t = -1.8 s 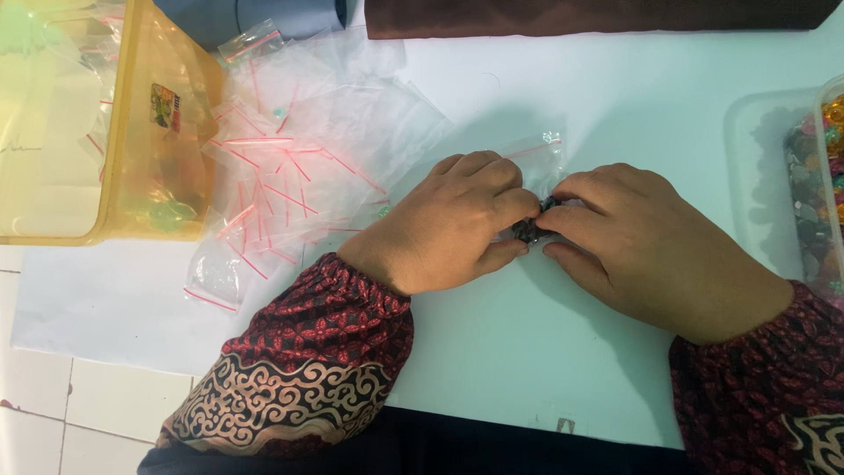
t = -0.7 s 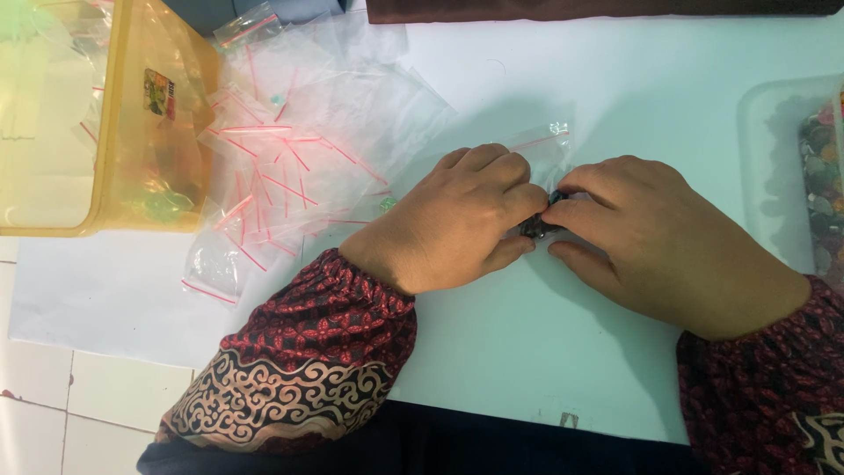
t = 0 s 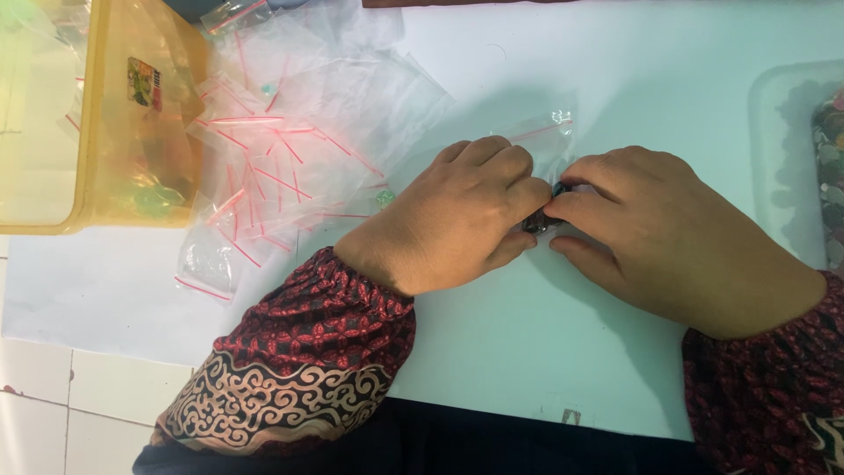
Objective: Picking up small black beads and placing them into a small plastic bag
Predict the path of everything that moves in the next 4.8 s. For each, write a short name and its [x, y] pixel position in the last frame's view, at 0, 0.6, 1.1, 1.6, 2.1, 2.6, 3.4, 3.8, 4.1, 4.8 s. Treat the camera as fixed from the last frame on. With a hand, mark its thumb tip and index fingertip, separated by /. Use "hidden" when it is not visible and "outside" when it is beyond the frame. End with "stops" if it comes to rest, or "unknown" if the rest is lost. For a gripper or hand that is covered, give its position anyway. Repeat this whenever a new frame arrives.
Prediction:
left hand: [530, 236]/[537, 204] [530, 236]/[535, 206] [537, 245]/[538, 208] [538, 245]/[537, 210] [541, 248]/[538, 208] [556, 245]/[539, 209] [563, 254]/[544, 214] [552, 251]/[542, 211] stops
right hand: [561, 237]/[555, 216] [563, 238]/[554, 218] [564, 237]/[562, 219] [561, 235]/[567, 223] [561, 236]/[555, 217] [554, 239]/[555, 218] [562, 237]/[571, 229] stops

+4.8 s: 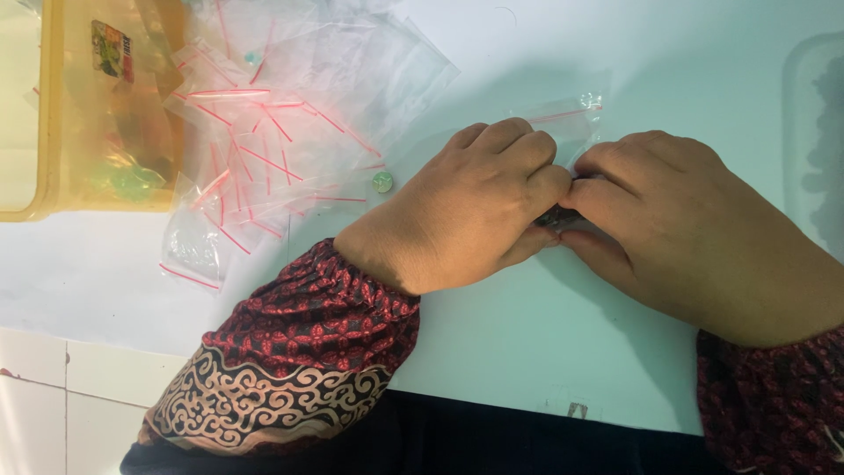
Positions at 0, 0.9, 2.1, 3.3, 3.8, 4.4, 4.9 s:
small clear zip bag of black beads: [561, 165] [564, 154] [540, 202] [551, 213] [582, 161] stops
left hand: [559, 236]/[546, 194] [549, 225]/[552, 187] [512, 160]/[518, 134] [546, 152]/[548, 161] [511, 189]/[527, 207] [518, 205]/[523, 217] [506, 201]/[526, 221]
right hand: [567, 231]/[581, 211] [574, 213]/[569, 206] [555, 264]/[564, 245] [597, 176]/[584, 171] [584, 202]/[603, 226] [568, 229]/[593, 238] [570, 222]/[615, 241]

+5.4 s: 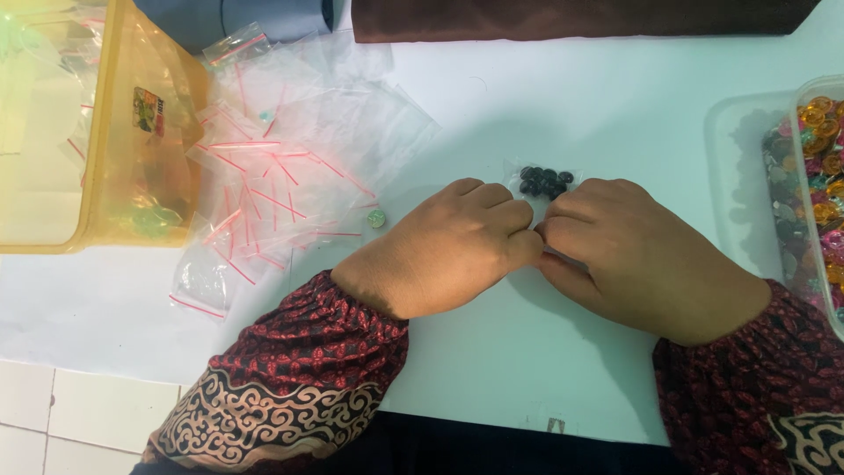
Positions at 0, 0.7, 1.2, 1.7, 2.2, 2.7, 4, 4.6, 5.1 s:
left hand: [487, 233]/[503, 252] [497, 235]/[513, 251] [492, 236]/[513, 251] [521, 250]/[512, 255] [522, 251]/[519, 245] [520, 257]/[519, 245] [503, 241]/[514, 215] [512, 239]/[520, 208] [520, 212]/[515, 206]
right hand: [543, 248]/[581, 269] [540, 249]/[570, 266] [542, 247]/[572, 268] [540, 248]/[575, 268] [549, 239]/[582, 267] [545, 235]/[579, 260] [553, 224]/[567, 244] [549, 228]/[553, 240] [596, 197]/[584, 194]

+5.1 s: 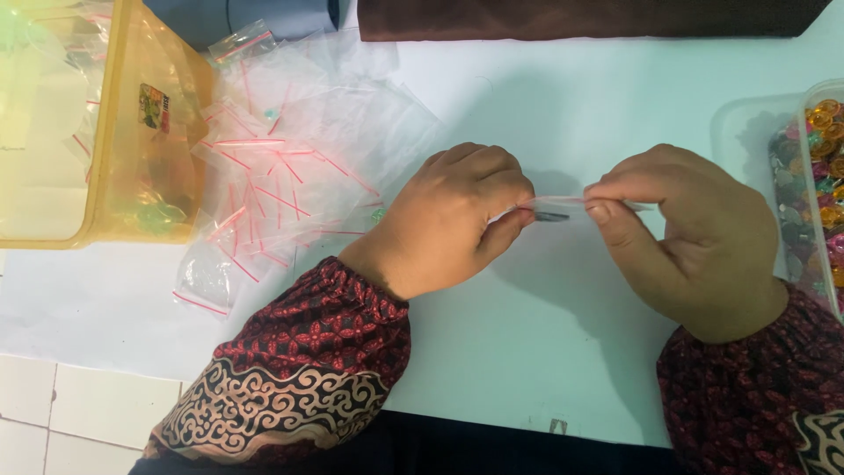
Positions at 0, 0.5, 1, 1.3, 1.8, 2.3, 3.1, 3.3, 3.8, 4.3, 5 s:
small clear zip bag of black beads: [557, 208] [562, 199] [511, 243] [507, 245] [513, 252] [516, 254] [517, 260] [523, 250] [530, 252] [529, 252] [543, 250]
left hand: [526, 212]/[520, 206] [529, 207]/[528, 214] [486, 188]/[510, 192] [474, 208]/[498, 211] [505, 214]/[503, 209] [508, 223]/[506, 203] [518, 219]/[521, 216] [531, 212]/[524, 209] [534, 224]/[540, 201] [514, 216]/[521, 219] [517, 241]/[547, 243]
right hand: [602, 197]/[590, 194] [620, 173]/[615, 169] [575, 200]/[555, 197] [573, 213]/[538, 215] [549, 222]/[532, 218] [539, 237]/[529, 205] [550, 229]/[545, 227] [560, 218]/[547, 200] [569, 217]/[556, 199] [562, 216]/[553, 207] [565, 232]/[555, 210]

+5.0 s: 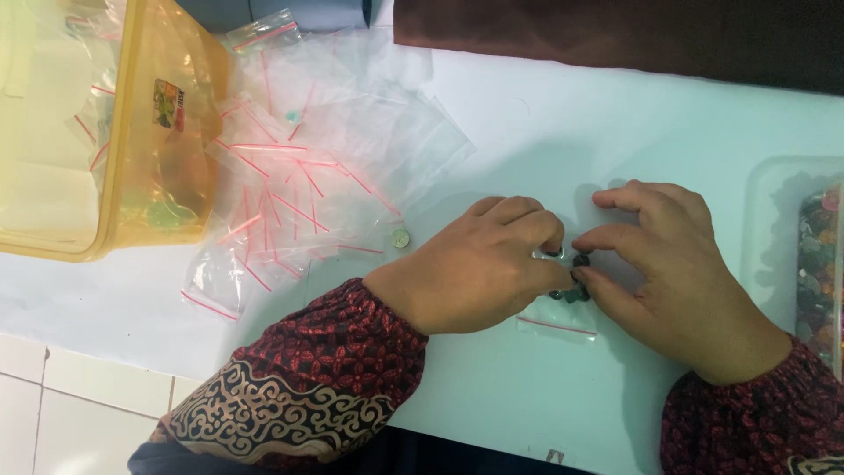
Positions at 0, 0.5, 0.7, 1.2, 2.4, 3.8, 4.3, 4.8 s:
small clear zip bag of black beads: [561, 288] [560, 281] [559, 285] [559, 280] [560, 281] [559, 268] stops
left hand: [536, 277]/[566, 284] [524, 259]/[552, 269] [522, 261]/[550, 271] [534, 266]/[554, 279] [527, 253]/[543, 268] [524, 268]/[528, 271] [523, 273]/[523, 258] [532, 251]/[524, 247]
right hand: [584, 271]/[577, 248] [591, 269]/[590, 239] [596, 262]/[594, 238] [601, 261]/[597, 237] [574, 287]/[584, 243] [602, 253]/[592, 248] [581, 273]/[561, 272] [563, 313]/[568, 299]

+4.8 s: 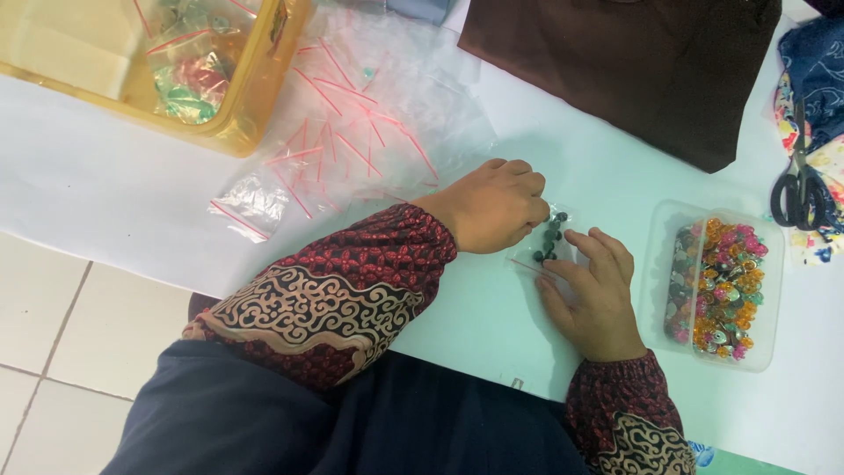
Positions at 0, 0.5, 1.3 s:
left hand: [526, 228]/[521, 224] [526, 270]/[523, 249] [436, 341]/[411, 330]
right hand: [541, 276]/[548, 265] [552, 269]/[558, 269] [462, 326]/[455, 319]

